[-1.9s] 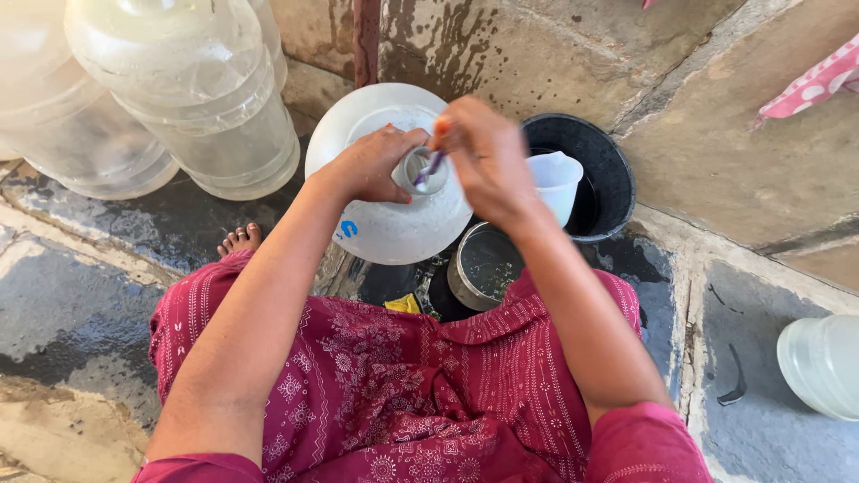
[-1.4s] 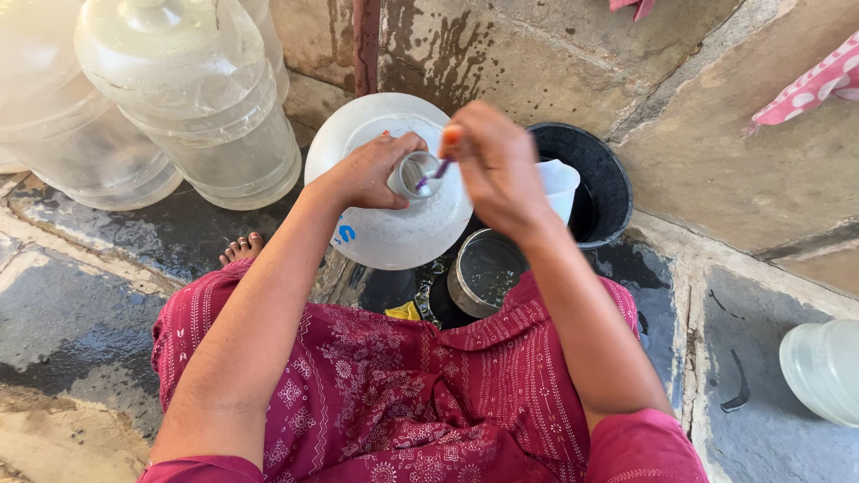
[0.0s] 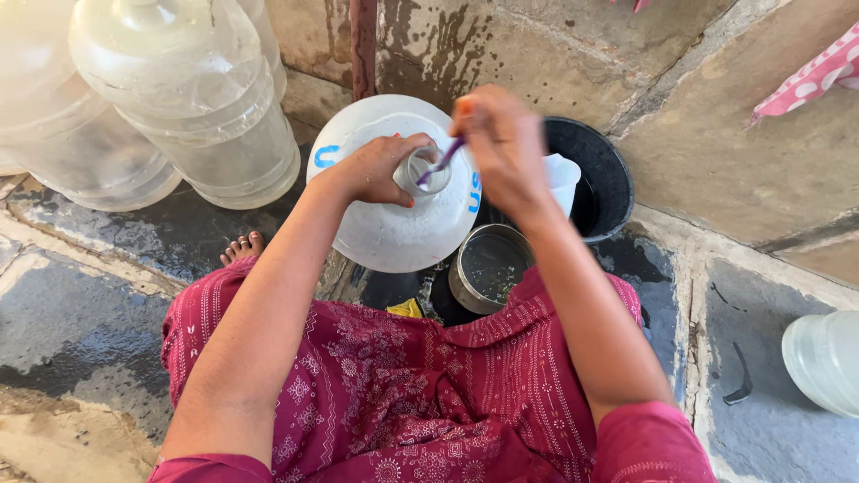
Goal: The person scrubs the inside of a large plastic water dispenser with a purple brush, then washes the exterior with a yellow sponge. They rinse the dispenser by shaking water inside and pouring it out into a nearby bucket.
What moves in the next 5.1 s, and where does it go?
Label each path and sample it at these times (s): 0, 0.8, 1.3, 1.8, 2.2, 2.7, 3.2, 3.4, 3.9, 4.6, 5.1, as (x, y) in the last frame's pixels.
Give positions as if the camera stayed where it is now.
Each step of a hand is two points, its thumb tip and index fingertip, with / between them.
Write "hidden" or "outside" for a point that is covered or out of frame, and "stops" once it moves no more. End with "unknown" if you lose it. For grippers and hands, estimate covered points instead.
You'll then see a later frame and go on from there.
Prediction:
purple and teal toothbrush: (443, 161) (443, 175) (442, 144) (448, 152) (444, 154) (439, 157) (447, 137) (443, 145) (450, 153) (459, 163) (448, 161)
left hand: (408, 205)/(433, 156) (420, 206)/(430, 134) (408, 200)/(417, 138) (408, 207)/(424, 144) (418, 208)/(421, 171) (421, 210)/(438, 133) (435, 186)/(430, 131) (418, 208)/(434, 145) (421, 210)/(442, 149) (415, 205)/(436, 159) (415, 204)/(435, 159)
right hand: (466, 107)/(459, 123) (436, 140)/(441, 153) (446, 128)/(439, 133) (443, 125)/(438, 144) (422, 164)/(423, 157) (441, 115)/(440, 141) (478, 108)/(460, 126) (465, 110)/(449, 134) (458, 101)/(450, 135) (476, 128)/(477, 153) (467, 125)/(471, 150)

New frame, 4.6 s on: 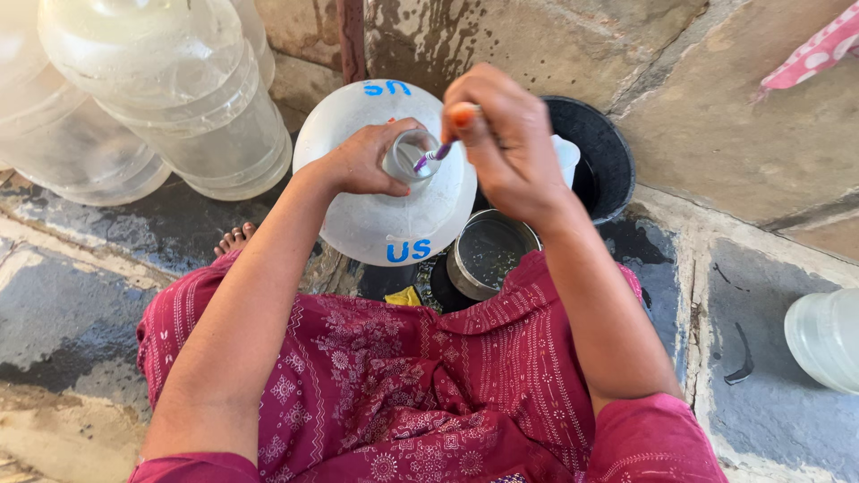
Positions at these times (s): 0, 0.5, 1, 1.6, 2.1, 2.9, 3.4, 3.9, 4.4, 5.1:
clear water jug with blue US lettering: (385, 174) (385, 173) (384, 172) (390, 179) (388, 181) (395, 180) (368, 161) (361, 168) (360, 161) (347, 164)
purple and teal toothbrush: (436, 154) (427, 152) (427, 148) (411, 171) (410, 179) (435, 151) (508, 177) (469, 246) (478, 252) (478, 252)
yellow sponge: (404, 297) (404, 297) (404, 297) (404, 297) (404, 297) (404, 297) (404, 297) (404, 297) (405, 307) (456, 112)
left hand: (403, 194)/(423, 145) (403, 193)/(423, 145) (401, 189)/(424, 142) (410, 198)/(426, 149) (406, 201)/(424, 167) (411, 201)/(436, 143) (395, 171)/(395, 120) (385, 188)/(388, 135) (383, 180)/(383, 128) (399, 142)/(385, 93)
right hand: (457, 115)/(461, 141) (447, 112)/(455, 137) (442, 99)/(451, 127) (400, 142)/(417, 148) (404, 165)/(416, 160) (447, 89)/(442, 100) (520, 141)/(518, 145) (438, 272)/(447, 269) (419, 318)/(408, 307) (469, 121)/(473, 109)

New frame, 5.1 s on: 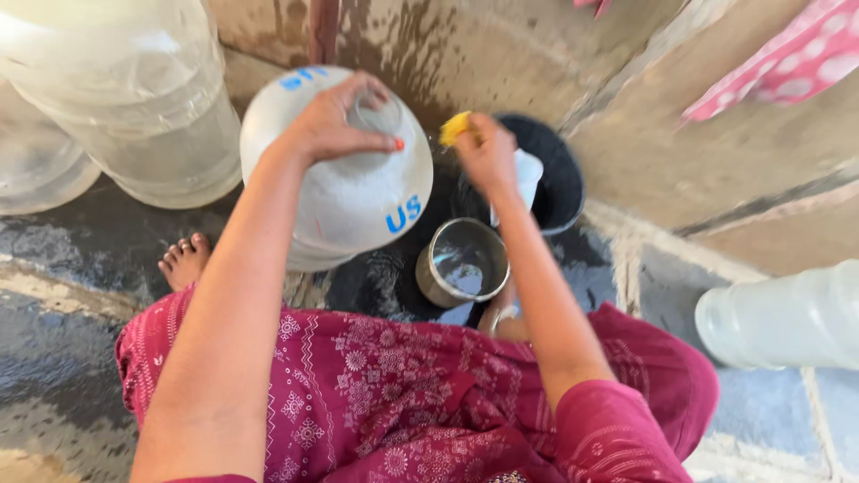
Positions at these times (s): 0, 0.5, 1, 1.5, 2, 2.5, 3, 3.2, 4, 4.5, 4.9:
clear water jug with blue US lettering: (337, 166) (345, 172) (296, 161) (301, 161) (290, 161) (280, 152) (276, 164) (272, 167) (239, 195) (260, 188) (274, 176)
yellow sponge: (456, 129) (421, 116) (370, 120) (330, 179) (368, 206) (374, 152) (383, 189) (381, 189) (364, 151) (419, 204) (378, 163)
left hand: (394, 151)/(383, 99) (402, 155)/(392, 112) (298, 132)/(272, 92) (303, 112)/(269, 89) (277, 106)/(251, 88) (249, 104)/(225, 83) (210, 122)/(190, 99) (200, 122)/(178, 107) (138, 145)/(120, 137) (145, 136)/(132, 129) (152, 115)/(141, 108)
right hand: (459, 135)/(463, 123) (413, 141)/(427, 115) (367, 161)/(373, 122) (328, 241)/(322, 196) (350, 246)/(382, 198) (369, 186)/(369, 157) (389, 198)/(376, 186) (390, 211)/(379, 190) (381, 190)/(359, 168) (445, 210)/(399, 203) (381, 203)/(379, 173)

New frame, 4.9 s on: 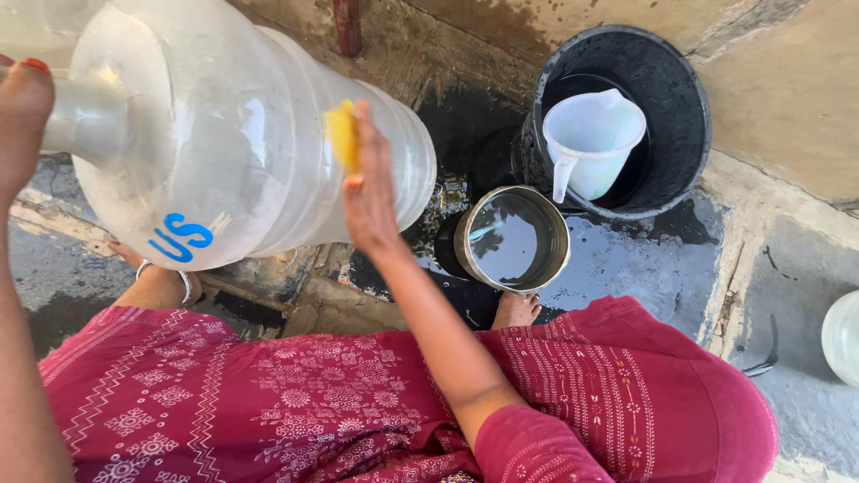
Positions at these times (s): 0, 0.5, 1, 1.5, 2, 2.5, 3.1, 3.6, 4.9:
clear water jug with blue US lettering: (248, 137) (250, 130) (239, 143) (218, 153) (209, 164) (226, 157) (241, 130) (241, 121) (250, 147)
yellow sponge: (342, 136) (320, 142) (330, 79) (308, 71) (257, 71) (214, 231) (341, 160) (314, 164) (437, 184)
left hand: (59, 82)/(52, 70) (54, 88)/(19, 56) (77, 77)/(63, 66) (125, 87)/(80, 72) (143, 84)/(100, 70) (131, 72)/(100, 67) (103, 63)/(79, 59) (45, 97)/(29, 90) (20, 100)/(7, 96)
right hand: (364, 185)/(370, 131) (320, 232)/(326, 155) (383, 114)/(356, 52) (329, 85)/(318, 43) (225, 121)/(239, 37) (220, 329)/(203, 234) (314, 217)/(356, 159) (285, 272)/(315, 178) (474, 172)/(422, 159)

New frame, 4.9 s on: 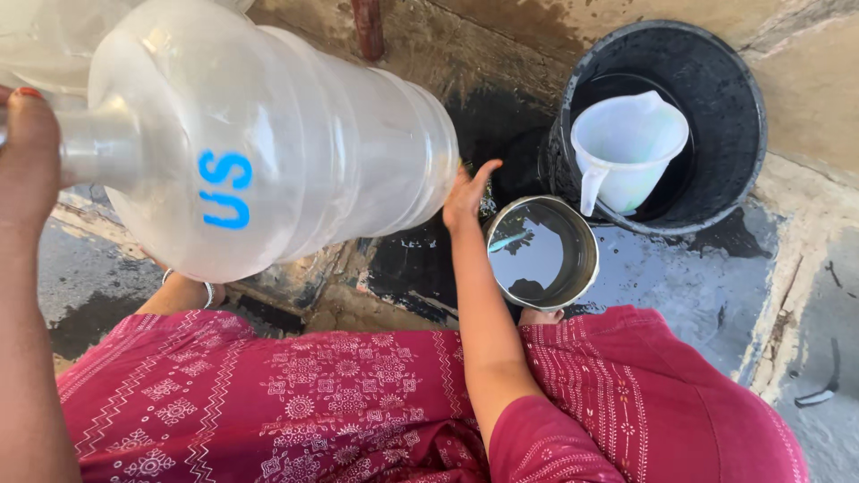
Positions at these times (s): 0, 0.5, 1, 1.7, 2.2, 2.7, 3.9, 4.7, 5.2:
clear water jug with blue US lettering: (266, 142) (262, 138) (271, 140) (261, 131) (254, 144) (234, 139) (239, 151) (246, 146) (245, 157)
yellow sponge: (459, 177) (313, 143) (441, 140) (341, 82) (271, 206) (216, 244) (302, 187) (411, 161) (445, 189)
left hand: (36, 99)/(24, 95) (65, 116)/(46, 110) (71, 123)/(38, 127) (51, 108)/(16, 105) (67, 98)/(48, 96) (147, 101)/(73, 79) (70, 109)/(53, 104) (64, 129)/(21, 131) (53, 131)/(17, 134)
right hand: (498, 165)/(443, 151) (326, 223)/(326, 141) (431, 143)/(445, 126) (377, 143)/(378, 60) (249, 283)/(277, 203) (211, 343)/(203, 249) (296, 273)/(326, 168) (386, 185)/(420, 144) (477, 166)/(427, 160)

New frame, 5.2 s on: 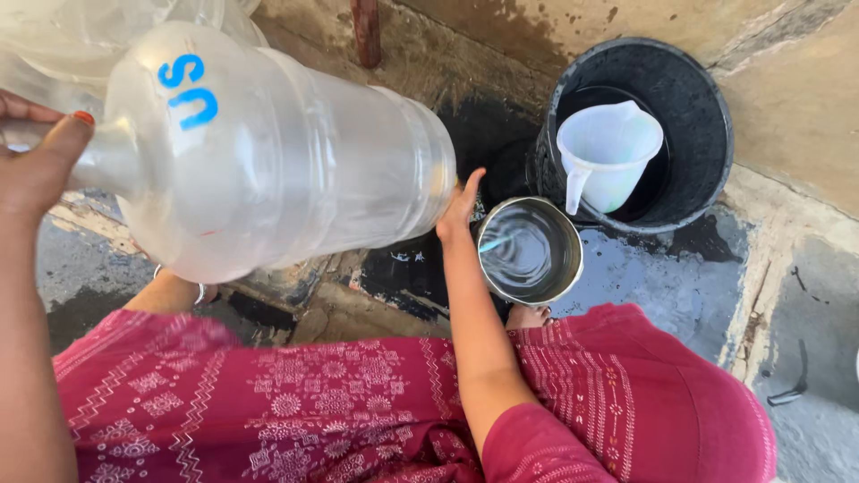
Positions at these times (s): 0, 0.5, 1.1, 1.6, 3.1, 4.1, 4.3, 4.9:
clear water jug with blue US lettering: (266, 154) (278, 151) (283, 148) (286, 152) (280, 143) (275, 151) stops
yellow sponge: (454, 192) (378, 138) (401, 151) (349, 95) (455, 155) (446, 137) (451, 159) (449, 191)
left hand: (88, 123)/(55, 125) (96, 98)/(64, 104) (87, 100)/(51, 109) (123, 121)/(80, 117) (105, 117)/(75, 113) (120, 136)/(68, 122) (117, 126)/(71, 127) (111, 120)/(79, 127)
right hand: (486, 170)/(437, 164) (374, 176)/(389, 133) (395, 176)/(411, 139) (345, 121)/(357, 84) (451, 174)/(464, 149) (449, 148)/(454, 115) (438, 179)/(462, 151) (425, 208)/(455, 173)

